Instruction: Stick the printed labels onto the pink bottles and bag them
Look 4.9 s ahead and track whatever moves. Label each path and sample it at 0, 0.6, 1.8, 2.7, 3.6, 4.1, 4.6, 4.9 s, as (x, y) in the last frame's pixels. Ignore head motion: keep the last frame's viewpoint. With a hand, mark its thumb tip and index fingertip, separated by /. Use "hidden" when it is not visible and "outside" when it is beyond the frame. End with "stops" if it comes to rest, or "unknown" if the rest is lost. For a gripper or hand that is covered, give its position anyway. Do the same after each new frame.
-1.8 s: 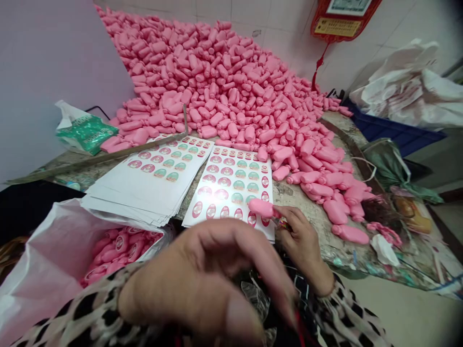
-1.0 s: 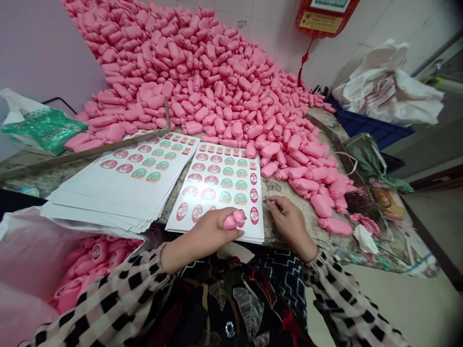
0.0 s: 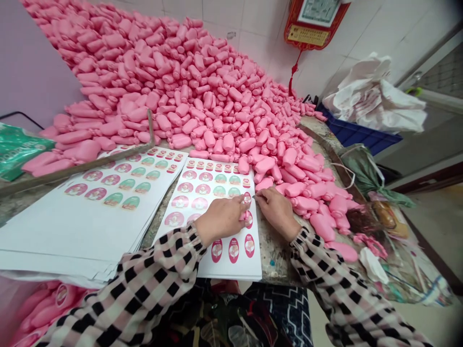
pink plastic bottle: (245, 216) (245, 216) (245, 216) (228, 199) (225, 215) stops
oval pink label: (247, 199) (247, 199) (248, 199) (256, 195) (228, 217) stops
small metal blade: (257, 198) (256, 198) (253, 197) (261, 195) (232, 214) stops
left hand: (249, 221)/(251, 207) (247, 220)/(251, 207) (250, 225)/(254, 211) (239, 202)/(242, 196) (212, 186)/(240, 195) (212, 186)/(240, 194) (216, 186)/(239, 195) (216, 187)/(238, 194)
right hand: (259, 197)/(257, 198) (258, 196)/(256, 198) (251, 195)/(255, 199) (260, 193)/(264, 197) (233, 213)/(239, 214) (233, 212)/(239, 214) (237, 209)/(243, 211) (237, 211)/(243, 213)

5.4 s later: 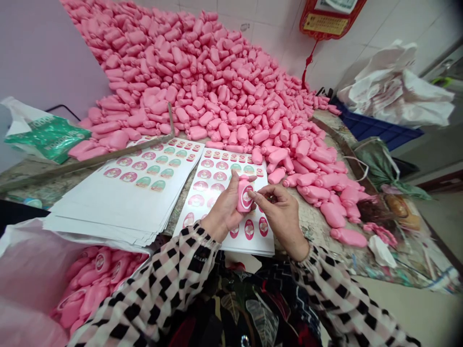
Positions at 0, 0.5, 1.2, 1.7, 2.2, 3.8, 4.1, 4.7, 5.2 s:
pink plastic bottle: (245, 195) (245, 196) (246, 196) (246, 195) (254, 203) hidden hidden hidden hidden
pink plastic bottle: (276, 175) (276, 175) (276, 175) (276, 175) (276, 175) (274, 175) (246, 241) (260, 245) (261, 249)
oval pink label: (247, 197) (247, 197) (248, 197) (248, 196) (256, 202) hidden hidden hidden hidden
small metal blade: (251, 194) (251, 194) (251, 194) (259, 198) hidden hidden hidden (272, 223) (271, 225)
left hand: (236, 171)/(256, 177) (233, 170)/(257, 177) (235, 169)/(260, 176) (260, 199)/(261, 181) (266, 226)/(264, 192) (167, 239)/(174, 227) (245, 220)/(259, 231) (259, 252)/(265, 241) (256, 255)/(270, 237)
right hand: (254, 193)/(258, 196) (253, 193)/(257, 196) (254, 193)/(257, 196) (254, 198)/(257, 201) (254, 201)/(255, 199) (274, 182)/(269, 171) (255, 262)/(240, 243) (277, 224)/(273, 224) (275, 225)/(273, 225)

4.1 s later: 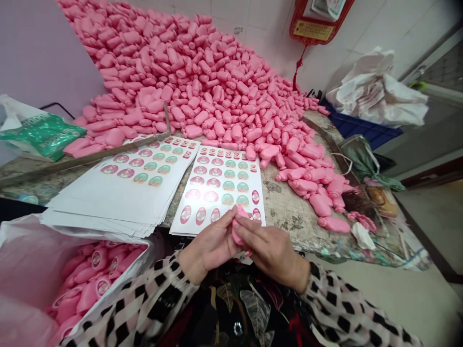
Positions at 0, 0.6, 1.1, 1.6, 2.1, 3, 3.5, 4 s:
pink plastic bottle: (239, 227) (252, 232) (254, 237) (254, 236) (253, 236) (250, 232) (240, 216) (240, 215)
oval pink label: (256, 215) (256, 215) (256, 215) (256, 215) (258, 216) (273, 205) (245, 220) (241, 217)
small metal blade: hidden (265, 214) (264, 215) (264, 216) (261, 214) (277, 204) (249, 216) (246, 214)
left hand: (238, 209)/(252, 218) (252, 239)/(258, 229) (249, 242)/(263, 226) (254, 242)/(263, 226) (252, 248)/(265, 231) (256, 244)/(267, 225) (230, 189)/(249, 199) (229, 189)/(249, 199)
right hand: (248, 246)/(234, 228) (268, 214)/(266, 215) (267, 215)/(266, 216) (267, 215)/(265, 217) (262, 213)/(266, 217) (279, 203)/(282, 207) (252, 216)/(255, 221) (249, 213)/(251, 219)

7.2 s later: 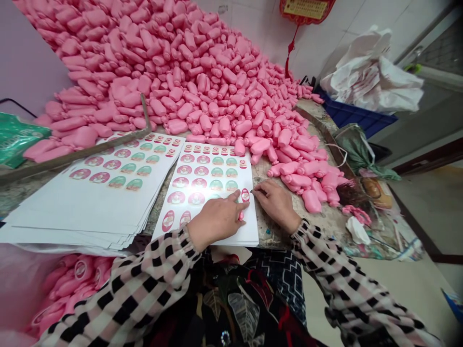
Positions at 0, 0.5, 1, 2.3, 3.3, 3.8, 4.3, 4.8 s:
pink plastic bottle: (241, 216) (241, 215) (240, 217) (240, 217) (239, 217) (238, 218) (207, 235) (206, 242)
oval pink label: (245, 195) (245, 195) (245, 195) (245, 195) (246, 196) (251, 187) (225, 221) (218, 230)
small metal blade: (253, 191) (253, 192) (252, 196) (253, 191) (250, 197) (256, 188) (229, 224) (222, 233)
left hand: (244, 222)/(251, 205) (243, 222)/(249, 205) (243, 222)/(248, 205) (243, 223)/(249, 206) (241, 228)/(253, 209) (243, 227)/(253, 209) (207, 188)/(233, 199) (205, 191)/(235, 204)
right hand: (256, 191)/(254, 192) (255, 191)/(254, 193) (255, 194)/(254, 196) (254, 191)/(253, 193) (249, 196)/(256, 199) (254, 187)/(262, 191) (233, 225)/(241, 226) (223, 237)/(231, 235)

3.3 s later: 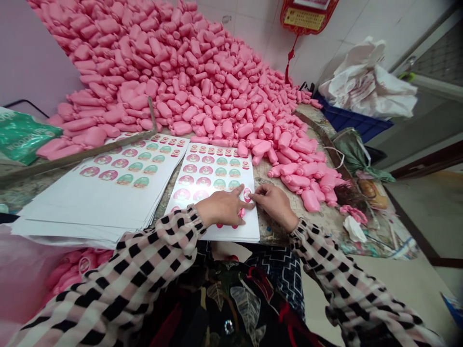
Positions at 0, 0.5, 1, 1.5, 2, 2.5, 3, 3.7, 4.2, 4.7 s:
pink plastic bottle: (242, 212) (242, 212) (220, 219) (220, 223) (222, 225) (225, 235) (244, 278) (220, 274) hidden hidden
oval pink label: (247, 195) (253, 186) (229, 217) (221, 225) (223, 228) (227, 234) (246, 274) (222, 270) hidden hidden
small metal blade: (252, 196) (257, 187) (234, 217) (227, 226) (230, 227) (239, 239) (242, 244) (246, 252) (263, 236) hidden
left hand: (243, 224)/(255, 206) (245, 223)/(255, 206) (213, 184)/(236, 196) (211, 187)/(239, 200) (214, 189)/(240, 200) (237, 240)/(236, 223) (266, 305)/(263, 291) (234, 279)/(234, 258) unknown
right hand: (251, 194)/(257, 197) (256, 185)/(263, 189) (237, 217)/(245, 219) (228, 229)/(235, 228) (229, 228)/(236, 229) (239, 240)/(241, 238) (240, 275)/(245, 253) (247, 264)/(248, 248) (266, 237)/(264, 237) (308, 199)/(316, 195)

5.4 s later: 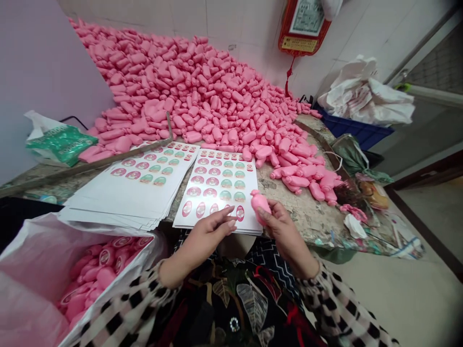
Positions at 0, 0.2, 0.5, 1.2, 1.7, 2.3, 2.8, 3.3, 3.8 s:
pink plastic bottle: (260, 205) (244, 214) (234, 228) (236, 230) (235, 235) (234, 236) (234, 235) (225, 223) (223, 221)
oval pink label: (240, 213) (240, 213) (240, 213) (240, 213) (240, 213) (240, 213) (239, 212) (253, 199) (225, 222)
small metal blade: hidden hidden hidden (248, 205) (247, 207) (247, 211) (244, 210) (258, 198) (230, 220)
left hand: (235, 221)/(235, 206) (241, 212)/(244, 200) (237, 219)/(243, 213) (232, 233)/(244, 220) (231, 235)/(245, 223) (232, 236)/(247, 223) (234, 236)/(249, 225) (233, 230)/(239, 213) (212, 194)/(234, 203)
right hand: (261, 208)/(262, 202) (247, 216)/(244, 208) (237, 238)/(234, 217) (250, 205)/(250, 207) (250, 207)/(249, 208) (249, 211)/(249, 214) (244, 208)/(248, 214) (256, 199)/(260, 202) (232, 221)/(237, 224)

